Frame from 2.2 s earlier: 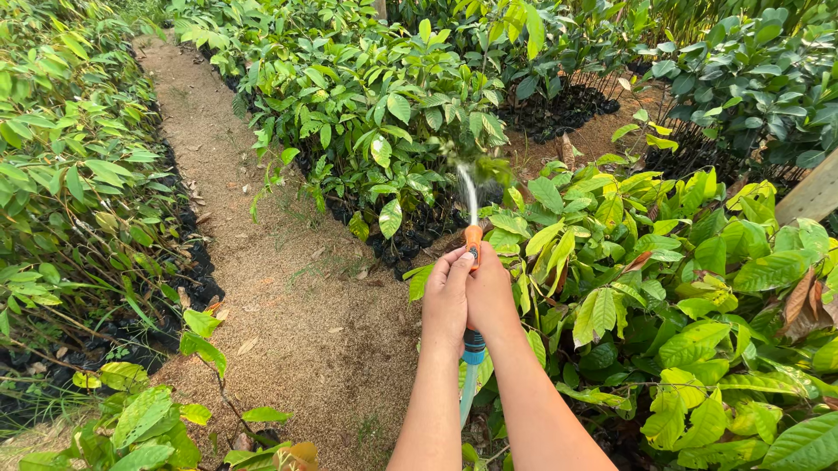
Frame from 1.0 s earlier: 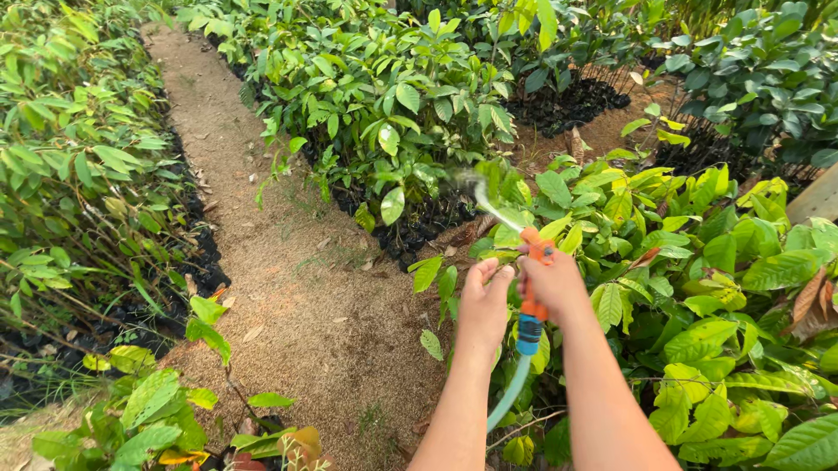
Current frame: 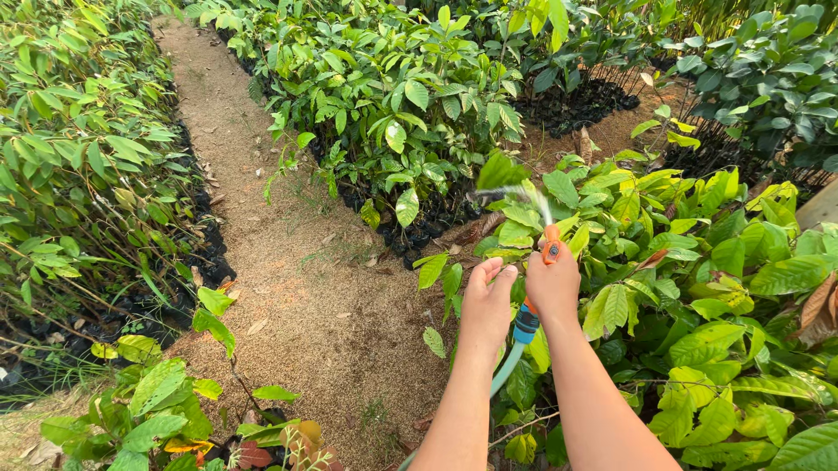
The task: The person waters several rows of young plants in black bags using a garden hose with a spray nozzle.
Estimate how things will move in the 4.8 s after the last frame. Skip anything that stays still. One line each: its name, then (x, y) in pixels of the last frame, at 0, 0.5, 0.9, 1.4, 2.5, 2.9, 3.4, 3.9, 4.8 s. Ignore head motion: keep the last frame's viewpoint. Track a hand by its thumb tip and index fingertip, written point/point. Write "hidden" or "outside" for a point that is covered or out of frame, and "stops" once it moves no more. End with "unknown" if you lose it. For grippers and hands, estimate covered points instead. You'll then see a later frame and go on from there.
green garden hose with orange spray nozzle: (551, 251) (494, 253) (492, 239) (507, 234) (476, 232) (439, 222) (427, 221) (443, 210) (419, 205)
left hand: (511, 269)/(502, 261) (480, 259)/(460, 249) (472, 261)/(457, 252) (489, 262)/(472, 249) (464, 250)/(443, 242) (444, 250)/(425, 244) (438, 247)/(419, 236) (445, 243)/(439, 231) (424, 240)/(410, 218)
right hand: (533, 253)/(541, 240) (478, 263)/(477, 248) (478, 250)/(479, 233) (497, 243)/(495, 228) (465, 244)/(464, 227) (433, 237)/(427, 218) (419, 236)/(409, 215) (433, 221)/(431, 203) (408, 217)/(406, 192)

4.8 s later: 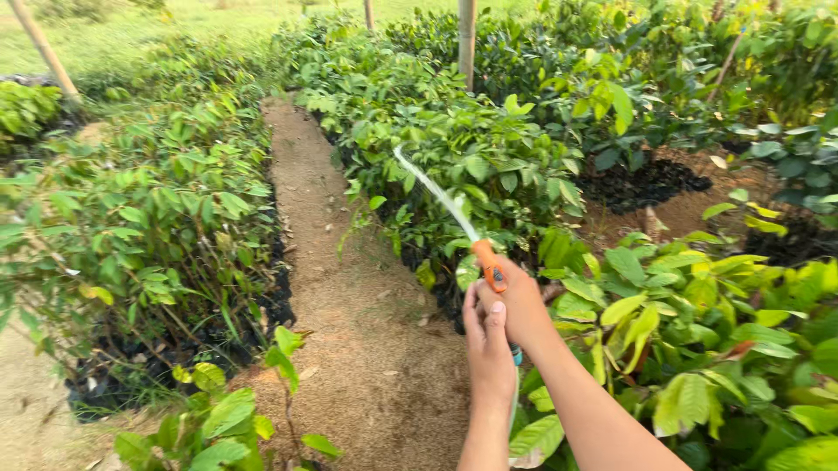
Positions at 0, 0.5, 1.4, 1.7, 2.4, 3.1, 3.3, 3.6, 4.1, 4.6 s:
green garden hose with orange spray nozzle: (491, 270) (408, 265) (453, 181) (463, 182) (380, 170) (337, 122) (358, 141) (378, 155) (438, 182) (398, 200)
left hand: (496, 302)/(481, 281) (403, 296)/(403, 271) (449, 201)/(438, 194) (464, 196)/(453, 193) (378, 182)/(378, 180) (327, 133)/(338, 129) (349, 147)/(357, 145) (371, 162)/(375, 161) (421, 187)/(424, 187) (384, 214)/(394, 210)
right hand: (480, 279)/(479, 257) (407, 273)/(407, 254) (442, 194)/(441, 180) (455, 191)/(452, 184) (375, 178)/(377, 173) (335, 131)/(338, 129) (355, 147)/(356, 145) (378, 166)/(378, 159) (430, 186)/(429, 182) (394, 207)/(396, 202)

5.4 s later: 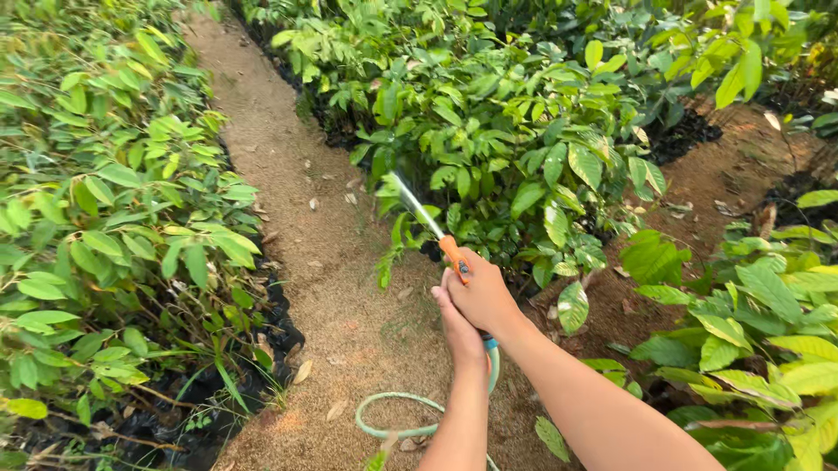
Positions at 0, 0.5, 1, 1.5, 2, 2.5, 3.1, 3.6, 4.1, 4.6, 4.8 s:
green garden hose with orange spray nozzle: (457, 263) (464, 275) (484, 283) (502, 281) (520, 284) (573, 295) (671, 310) (748, 302) (733, 287) (760, 288) (774, 298)
left hand: (433, 290)/(453, 267) (442, 305)/(476, 296) (465, 311)/(494, 309) (486, 307)/(503, 296) (504, 308)/(515, 295) (548, 324)/(551, 314) (655, 335)/(651, 324) (765, 313)/(758, 297) (755, 296)/(744, 280) (746, 323)/(716, 300) (754, 331)/(728, 310)
right hand: (449, 275)/(448, 257) (459, 288)/(465, 279) (477, 297)/(482, 287) (499, 293)/(499, 290) (511, 294)/(512, 286) (561, 302)/(563, 292) (648, 315)/(646, 304) (719, 301)/(716, 305) (713, 289)/(708, 289) (745, 281)/(740, 281) (761, 293)/(759, 287)

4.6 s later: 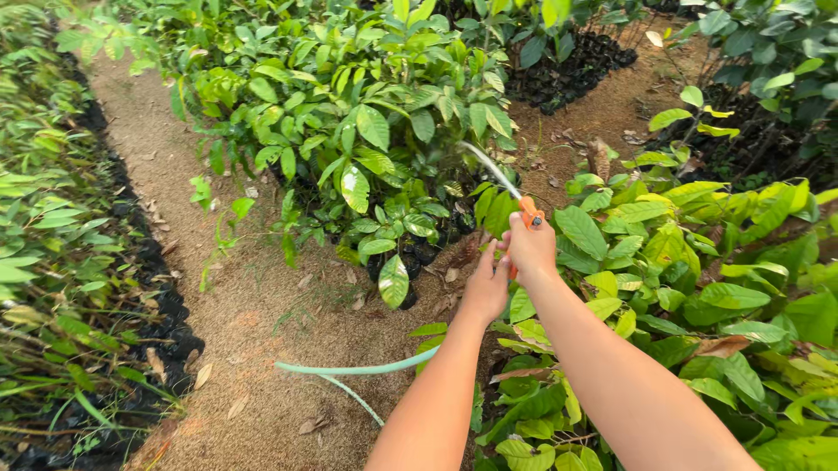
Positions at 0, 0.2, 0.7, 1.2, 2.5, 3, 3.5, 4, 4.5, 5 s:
green garden hose with orange spray nozzle: (532, 220) (543, 227) (541, 233) (537, 233) (506, 239) (526, 246) (529, 245) (503, 247) stops
left hand: (507, 259)/(493, 240) (517, 265)/(506, 248) (511, 275)/(500, 254) (505, 276)/(495, 255) (481, 273)/(472, 254) (478, 274)/(467, 256) (487, 279)/(477, 260) (486, 280)/(476, 262) (484, 283)/(475, 265) (478, 280)/(469, 261)
right hand: (515, 215)/(516, 216) (529, 225)/(532, 218) (530, 234)/(538, 230) (523, 236)/(530, 232) (489, 245)/(490, 236) (512, 250)/(518, 240) (516, 250)/(522, 240) (488, 252)/(486, 241) stops

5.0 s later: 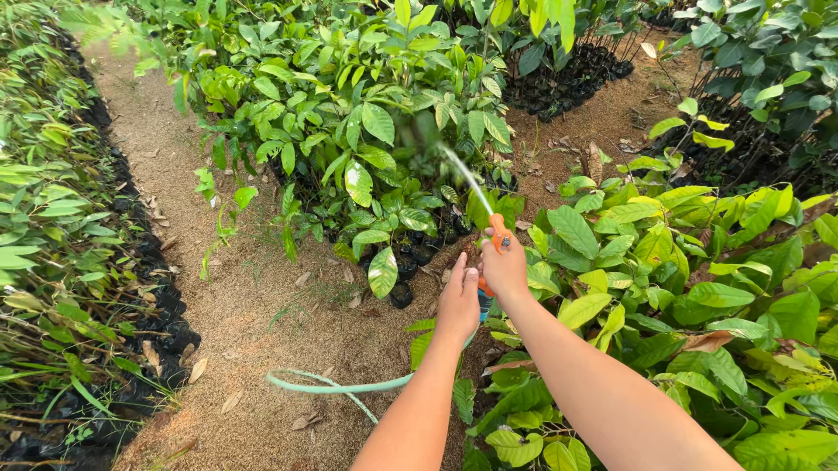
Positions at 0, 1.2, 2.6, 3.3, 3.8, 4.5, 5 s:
green garden hose with orange spray nozzle: (500, 238) (428, 251) (201, 387) (346, 406) (363, 417) (419, 379) (429, 373)
left hand: (472, 270)/(464, 254) (417, 288)/(423, 272) (206, 427)/(229, 387) (240, 436)/(261, 402) (277, 437)/(299, 403) (307, 436)/(328, 402) (302, 446)/(323, 408)
right hand: (484, 242)/(484, 232) (417, 263)/(416, 247) (207, 414)/(199, 373) (347, 431)/(348, 398) (360, 439)/(359, 410) (412, 403)/(417, 378) (423, 396)/(428, 367)

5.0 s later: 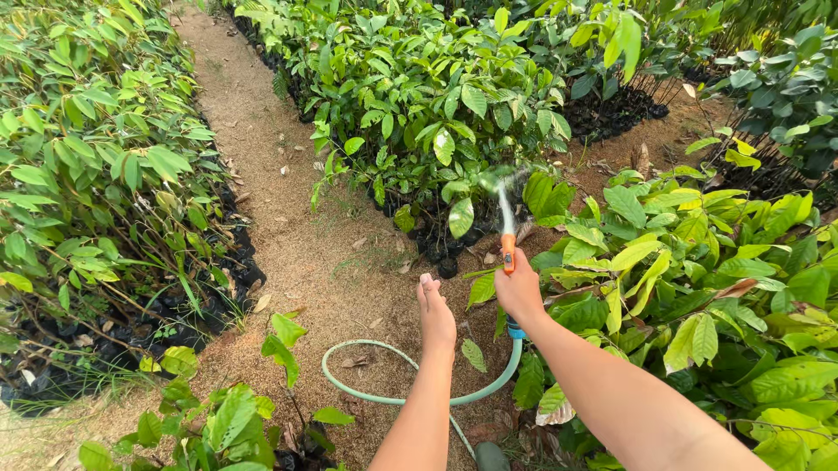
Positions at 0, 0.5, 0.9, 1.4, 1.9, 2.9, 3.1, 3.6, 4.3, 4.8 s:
green garden hose with orange spray nozzle: (508, 256) (425, 257) (314, 294) (313, 263) (337, 183) (363, 102) (367, 92) (365, 88) (353, 90) (330, 104)
left hand: (424, 280)/(426, 275) (399, 278)/(401, 270) (298, 291)/(285, 302) (287, 278)/(276, 288) (311, 236)/(301, 245) (342, 153)/(330, 159) (357, 142)/(345, 148) (366, 137)/(353, 139) (354, 148)/(340, 152) (331, 153)/(317, 158)
right hand: (503, 270)/(507, 254) (422, 274)/(417, 255) (317, 303)/(305, 290) (312, 269)/(311, 260) (328, 189)/(326, 183) (354, 104)/(353, 92) (356, 91)/(357, 80) (357, 90)/(354, 80) (345, 91)/(343, 81) (319, 106)/(318, 96)

